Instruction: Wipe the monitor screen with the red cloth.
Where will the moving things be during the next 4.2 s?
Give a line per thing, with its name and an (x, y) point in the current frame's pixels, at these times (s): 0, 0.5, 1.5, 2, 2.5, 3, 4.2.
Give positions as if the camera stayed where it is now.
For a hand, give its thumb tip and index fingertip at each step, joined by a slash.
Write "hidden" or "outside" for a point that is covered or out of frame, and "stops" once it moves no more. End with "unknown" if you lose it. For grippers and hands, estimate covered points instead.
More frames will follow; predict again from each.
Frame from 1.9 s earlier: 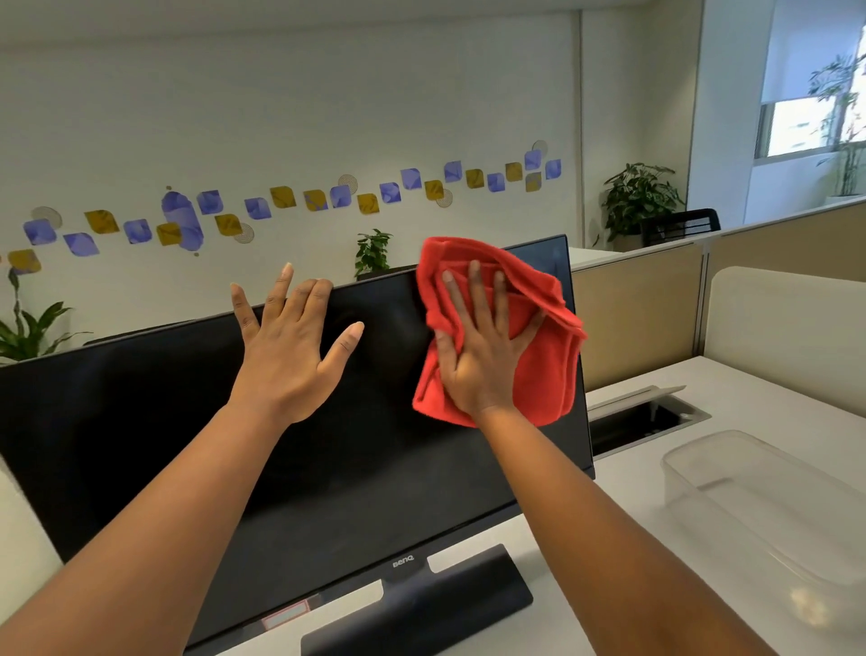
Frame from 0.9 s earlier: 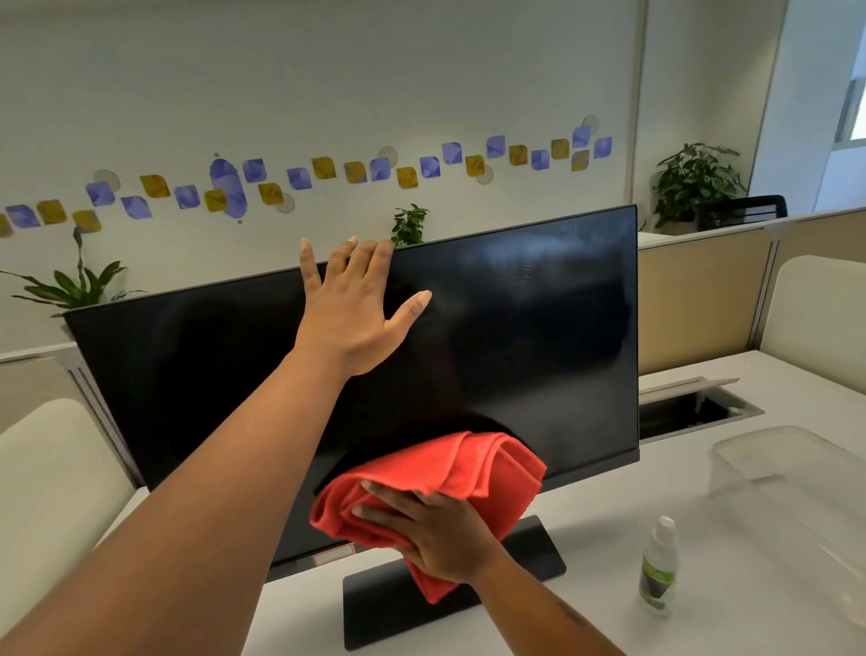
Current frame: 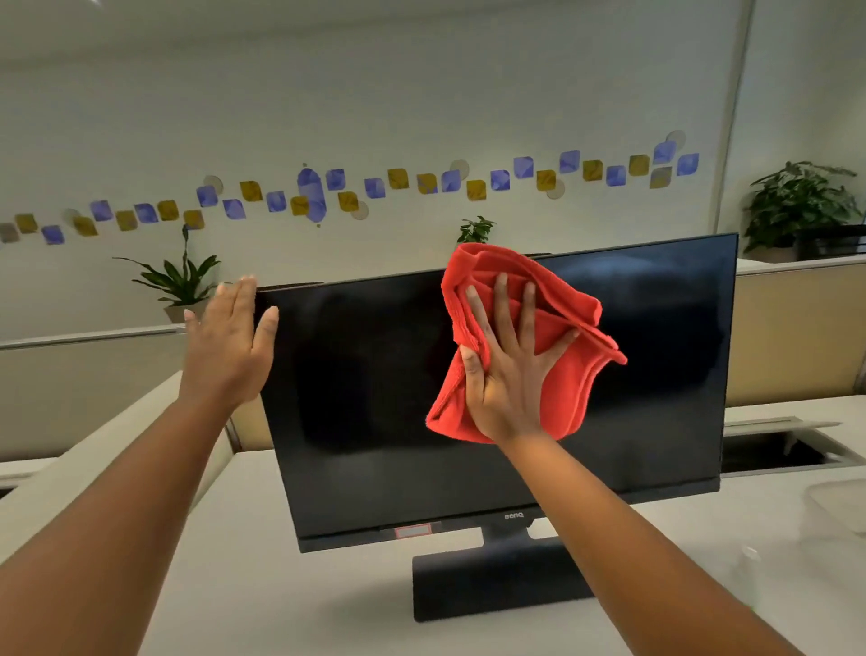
red cloth: (521, 345) (444, 346) (387, 492) (377, 518) (469, 519) (508, 509) (666, 391)
left hand: (270, 308)/(249, 273) (259, 306)/(257, 282) (288, 320)/(263, 279) (296, 325)/(263, 278) (295, 322)/(263, 276) (325, 311)/(290, 269) (441, 304)/(424, 256)
right hand: (466, 330)/(484, 279) (354, 354)/(375, 294) (332, 542)/(304, 500) (321, 581)/(297, 537) (420, 564)/(397, 527) (550, 454)/(514, 467) (636, 344)/(686, 317)

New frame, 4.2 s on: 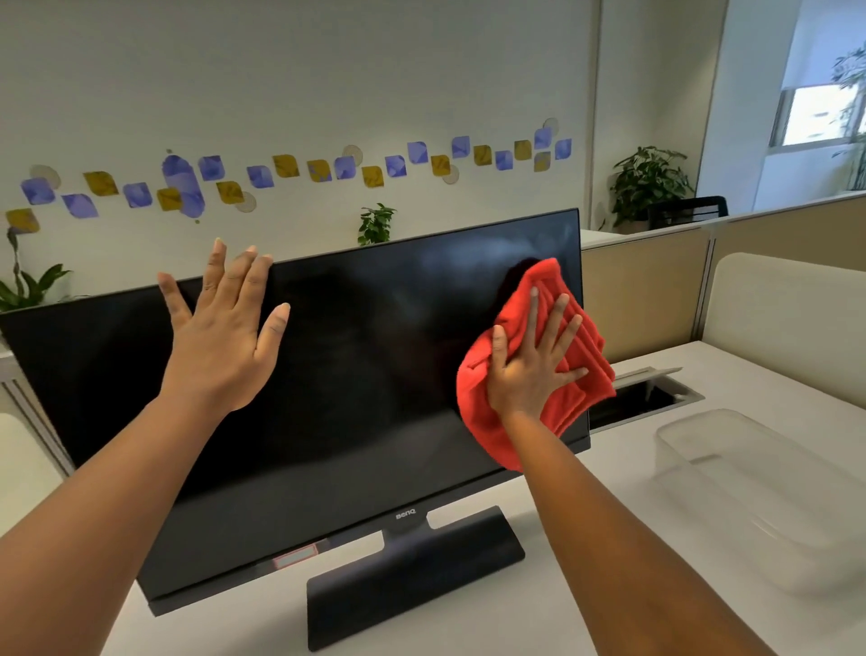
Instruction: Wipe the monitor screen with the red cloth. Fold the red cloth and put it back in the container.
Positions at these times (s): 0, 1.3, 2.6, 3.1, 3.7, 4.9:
red cloth: (532, 365) (378, 558) (351, 626) (389, 585) outside outside
left hand: (282, 303)/(260, 249) (274, 302)/(251, 249) (353, 542)/(343, 532) (335, 580)/(325, 584) outside outside
right hand: (501, 323)/(543, 292) (381, 520)/(395, 481) (475, 552)/(444, 534) (470, 511)/(455, 497) outside outside

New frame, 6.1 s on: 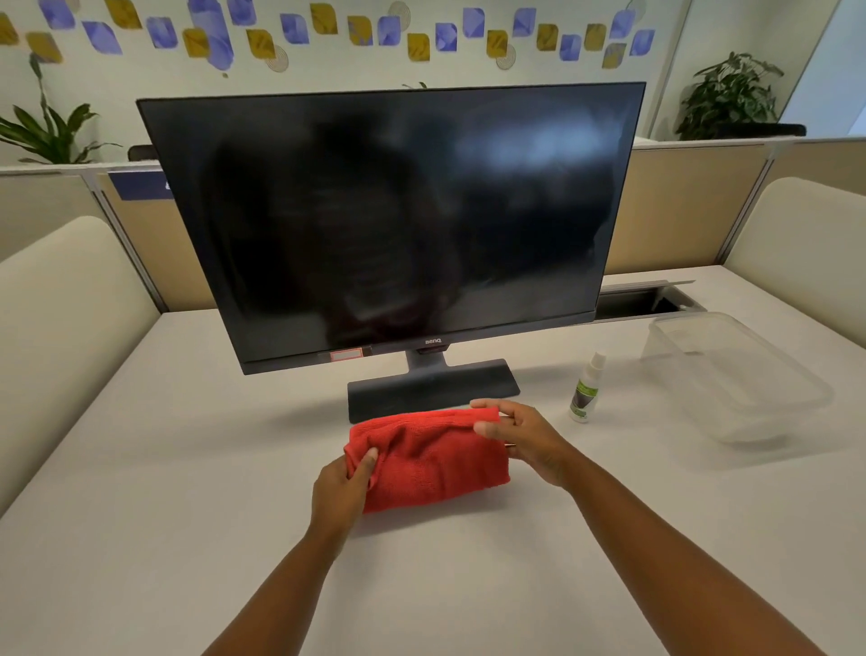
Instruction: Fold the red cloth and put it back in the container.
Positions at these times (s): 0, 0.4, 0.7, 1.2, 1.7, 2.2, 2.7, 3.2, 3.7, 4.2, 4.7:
red cloth: (430, 457) (417, 462) (426, 460) (423, 473) (447, 503) (477, 517) (529, 461) (699, 323) (755, 339) (727, 369) (722, 368)
left hand: (368, 444)/(375, 471) (351, 439)/(349, 458) (390, 440)/(381, 414) (414, 481)/(393, 432) (428, 494)/(412, 453) (431, 512)/(416, 442) (449, 451)/(416, 406) (541, 420)/(488, 386) (537, 420)/(503, 391) (536, 421)/(506, 391) (540, 423)/(511, 391)
right hand: (471, 422)/(470, 404) (468, 414)/(471, 412) (437, 425)/(433, 396) (437, 465)/(441, 424) (447, 491)/(458, 472) (486, 512)/(514, 486) (521, 450)/(530, 429) (690, 318)/(690, 309) (748, 321)/(763, 316) (742, 372)/(765, 368) (717, 411)/(703, 374)

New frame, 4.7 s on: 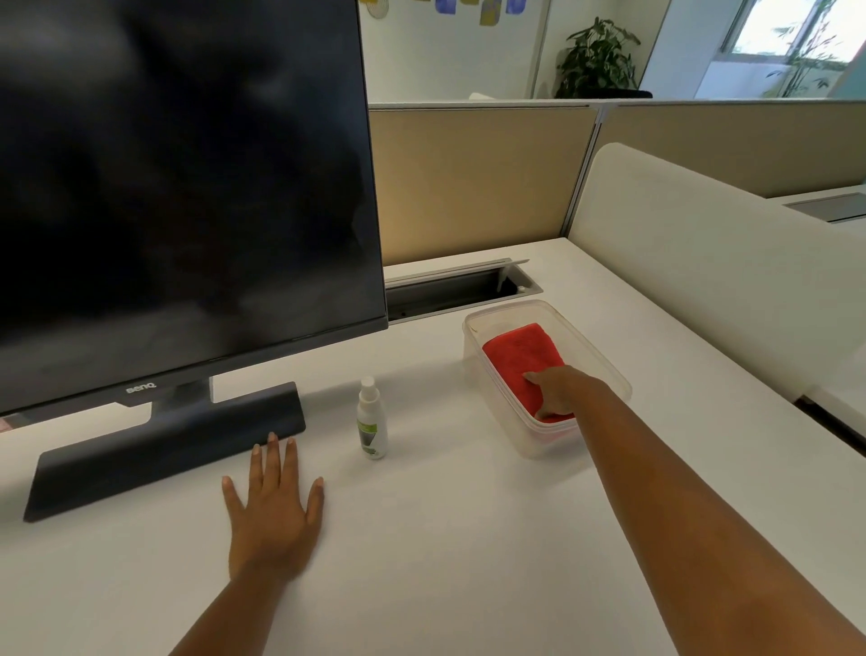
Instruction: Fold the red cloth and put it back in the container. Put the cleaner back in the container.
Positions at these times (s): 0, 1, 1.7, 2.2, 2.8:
small white spray bottle with green label: (371, 419) (376, 414) (509, 300) (486, 328) (488, 332)
right hand: (530, 419)/(522, 373) (363, 422)/(366, 388) (495, 308)/(511, 280) (480, 314)/(489, 317) (480, 330)/(493, 313)

